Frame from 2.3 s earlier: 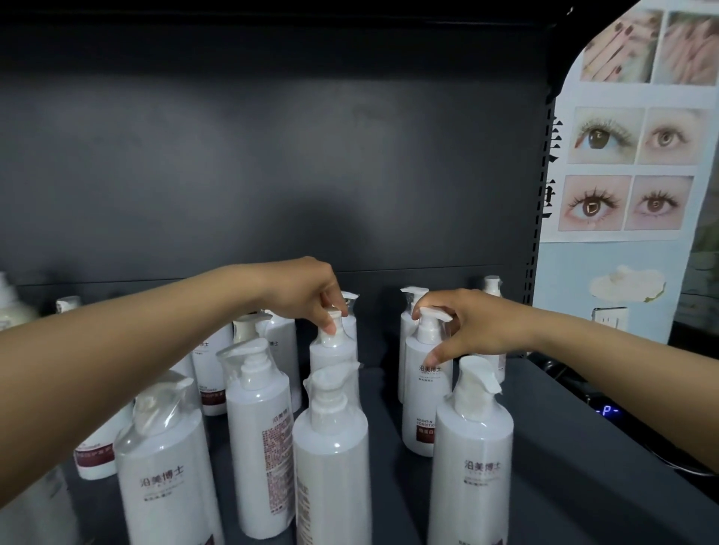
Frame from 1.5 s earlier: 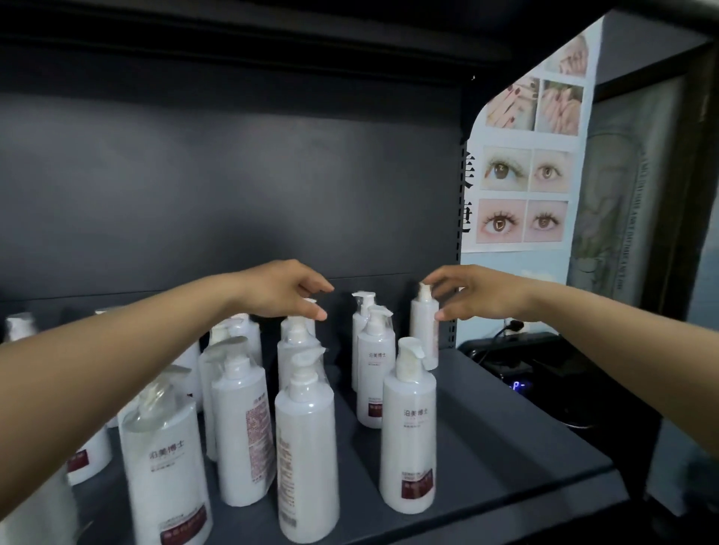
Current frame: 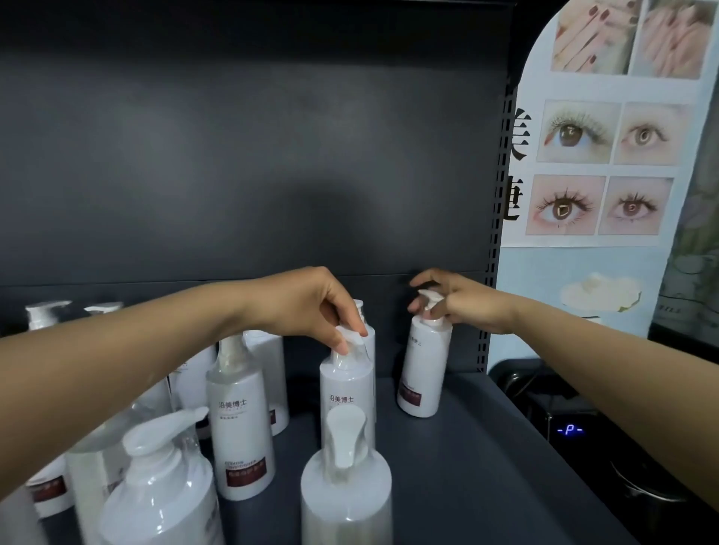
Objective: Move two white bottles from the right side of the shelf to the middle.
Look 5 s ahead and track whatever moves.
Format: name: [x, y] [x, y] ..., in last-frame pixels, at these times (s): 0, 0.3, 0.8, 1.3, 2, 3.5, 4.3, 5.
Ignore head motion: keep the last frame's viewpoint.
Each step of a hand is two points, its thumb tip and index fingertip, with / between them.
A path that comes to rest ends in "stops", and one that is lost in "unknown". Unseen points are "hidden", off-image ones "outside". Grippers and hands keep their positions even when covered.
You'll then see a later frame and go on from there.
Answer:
white pump bottle with red label: [347, 388] [348, 387] [348, 386] [327, 441] stops
white pump bottle with red label: [425, 360] [415, 359] [420, 367] [405, 359] stops
white pump bottle with red label: [346, 494] [346, 494] [346, 494] [346, 494] outside [425, 412] stops
white pump bottle with red label: [161, 494] [161, 494] [161, 494] [161, 494] outside [239, 533] [240, 528] [471, 521]
white pump bottle with red label: [103, 478] [103, 478] [103, 478] [103, 478] [103, 478] [103, 478] [110, 504] [249, 539]
left hand: [354, 351]/[374, 336] [353, 352]/[371, 338] [347, 351]/[369, 337] [210, 409]/[240, 369] outside/[217, 462] [202, 471]/[250, 366] [104, 404]/[142, 375] [288, 416]/[267, 407]
right hand: [425, 316]/[410, 291] [407, 345]/[405, 315] [407, 347]/[414, 318] [357, 426]/[347, 350] outside/[331, 423] [407, 407]/[405, 307] [234, 494]/[266, 412] [471, 496]/[470, 435]

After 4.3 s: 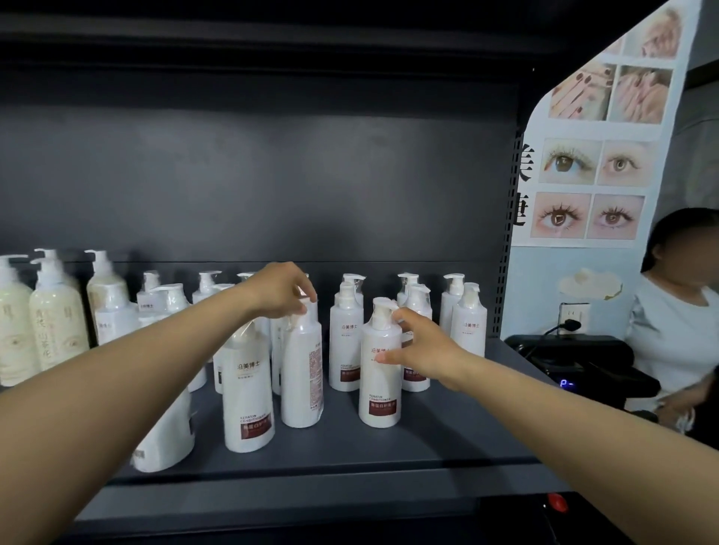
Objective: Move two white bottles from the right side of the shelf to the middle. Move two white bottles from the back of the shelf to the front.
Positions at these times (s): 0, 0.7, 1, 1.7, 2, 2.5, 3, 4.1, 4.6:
white pump bottle with red label: [381, 367] [496, 372] [495, 372] [491, 365] [490, 365] [491, 366] [482, 362] stops
white pump bottle with red label: [301, 365] [383, 376] [381, 372] [417, 367] [420, 367] [419, 355] stops
white pump bottle with red label: [247, 385] [247, 385] [247, 385] [247, 385] [247, 385] [247, 385] [247, 385] [272, 382] [327, 383]
white pump bottle with red label: [163, 416] [163, 416] [163, 416] [163, 416] [163, 416] [163, 416] [163, 416] [158, 393] [177, 394]
left hand: [306, 308]/[316, 299] [405, 313]/[390, 312] [373, 377]/[382, 340] [432, 368]/[404, 334] [438, 366]/[407, 334] [370, 351]/[357, 305] [142, 333]/[138, 281] [163, 391]/[181, 337] [186, 388]/[196, 345]
right hand: [374, 355]/[382, 321] [497, 360]/[495, 335] [495, 368]/[495, 334] [496, 362]/[489, 327] [496, 363]/[488, 327] [497, 346]/[509, 303] [253, 384]/[285, 322] [254, 374]/[267, 326] [312, 375]/[326, 333]

